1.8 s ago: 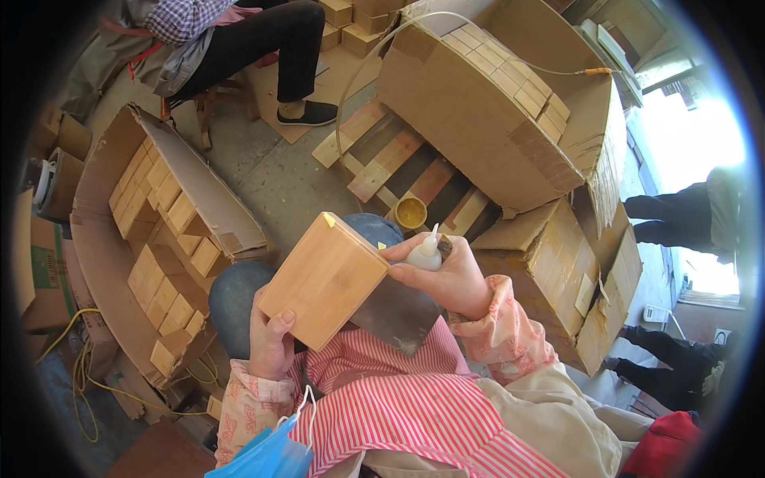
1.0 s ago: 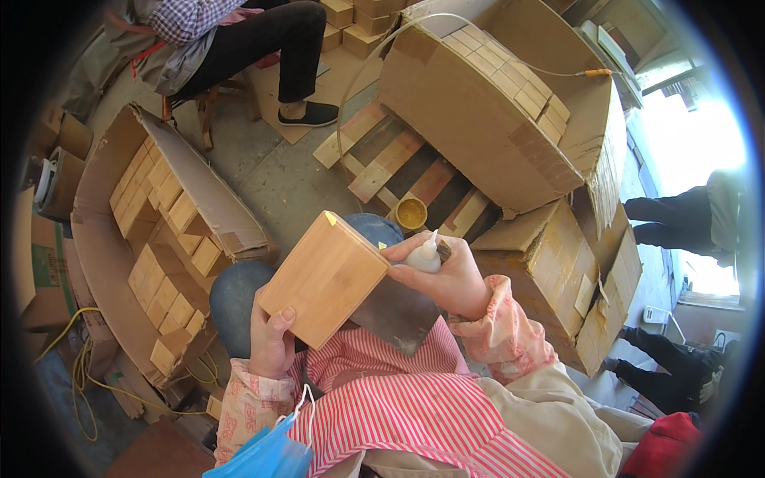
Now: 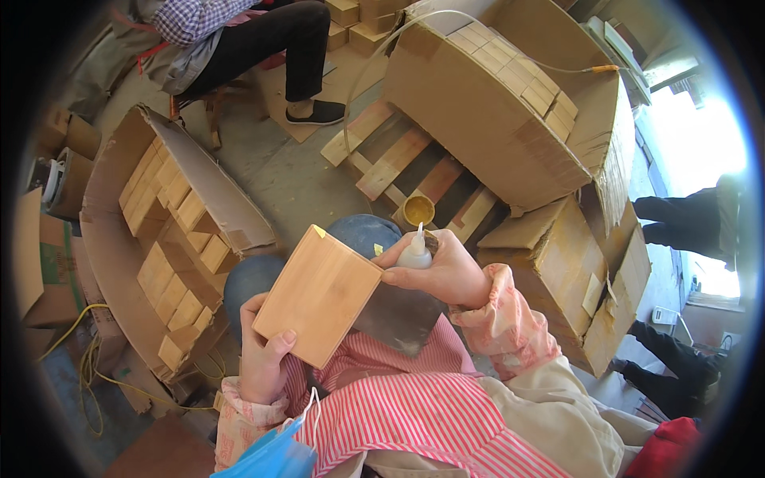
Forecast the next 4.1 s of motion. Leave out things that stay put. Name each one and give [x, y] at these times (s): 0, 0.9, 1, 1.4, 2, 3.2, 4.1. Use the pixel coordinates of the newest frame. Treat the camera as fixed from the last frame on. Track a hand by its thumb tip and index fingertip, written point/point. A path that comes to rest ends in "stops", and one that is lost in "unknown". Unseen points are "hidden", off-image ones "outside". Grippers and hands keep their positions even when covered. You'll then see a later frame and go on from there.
wooden box: [318, 295] [330, 295] [331, 294] [336, 287] [331, 281] [334, 292] [334, 290]
small white glue bottle: [415, 253] [412, 266] [413, 265] [467, 202] [441, 193] stops
small dark scraper tool: [432, 243] [419, 258] [419, 259] [479, 203] hidden [432, 272] [422, 280]
left hand: [289, 331]/[277, 297] [358, 302]/[318, 232] [358, 301]/[317, 232] [355, 301]/[315, 232] [356, 304]/[314, 231] [363, 294]/[321, 232] [362, 294]/[322, 233]
right hand: [386, 277]/[382, 266] [374, 289]/[372, 280] [375, 289]/[373, 280] [445, 206]/[447, 196] [431, 195]/[438, 182] [395, 285]/[393, 277] [383, 291]/[380, 280]

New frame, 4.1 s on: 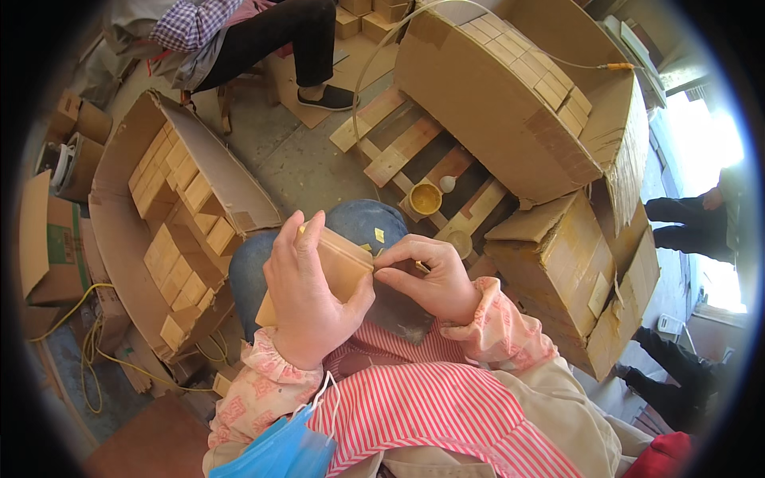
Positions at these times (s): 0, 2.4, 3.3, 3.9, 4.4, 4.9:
small dark scraper tool: [422, 266] [414, 250] [414, 252] [415, 253] [416, 253] [416, 265]
right hand: [382, 276]/[379, 265] [377, 270]/[375, 265] [377, 271]/[374, 265] [378, 273]/[376, 267] [377, 269]/[372, 266] [391, 286]/[405, 260]

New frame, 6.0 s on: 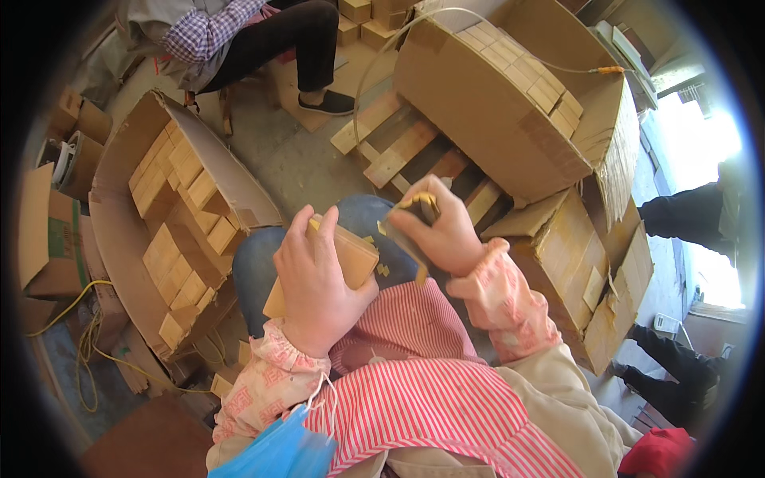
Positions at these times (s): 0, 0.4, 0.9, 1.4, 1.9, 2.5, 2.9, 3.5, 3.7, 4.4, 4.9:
wooden box: [337, 263] [340, 264] [340, 265] [341, 265] [337, 265] [325, 274] stops
gray sanding pad with yellow backing: [409, 237] [404, 279] [402, 278] [403, 277] [404, 277] [402, 277] [403, 277] [409, 262] stops
left hand: [363, 271]/[331, 207] [367, 272]/[333, 207] [366, 273]/[333, 207] [364, 274]/[334, 208] [359, 277]/[323, 208] [338, 284]/[297, 235] unknown
right hand: [387, 222]/[403, 206] [379, 263]/[377, 255] [378, 261]/[374, 253] [377, 259]/[374, 252] [377, 260]/[374, 252] [377, 261]/[373, 253] [378, 262]/[373, 253] [381, 263]/[383, 255] stops

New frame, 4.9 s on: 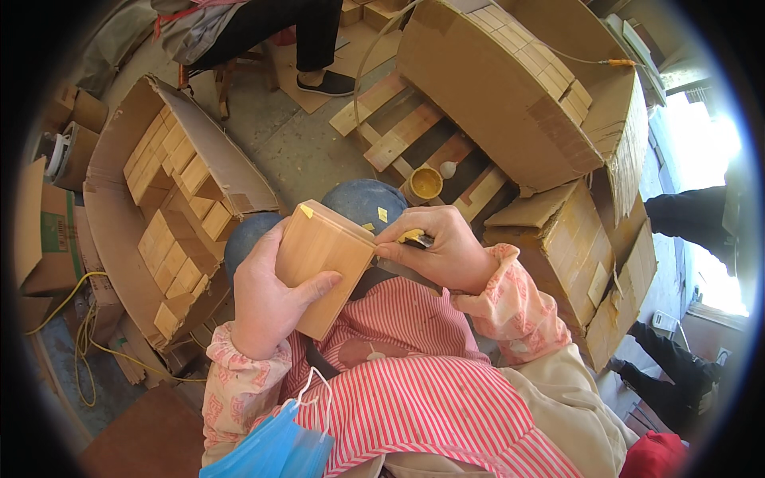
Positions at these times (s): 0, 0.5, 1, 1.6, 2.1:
gray sanding pad with yellow backing: [412, 253] [412, 254] [413, 257] [377, 271] [378, 277]
right hand: [382, 254]/[382, 245] [381, 253]/[380, 246] [398, 241]/[392, 225] [368, 243]/[374, 233] [368, 270]/[373, 255]

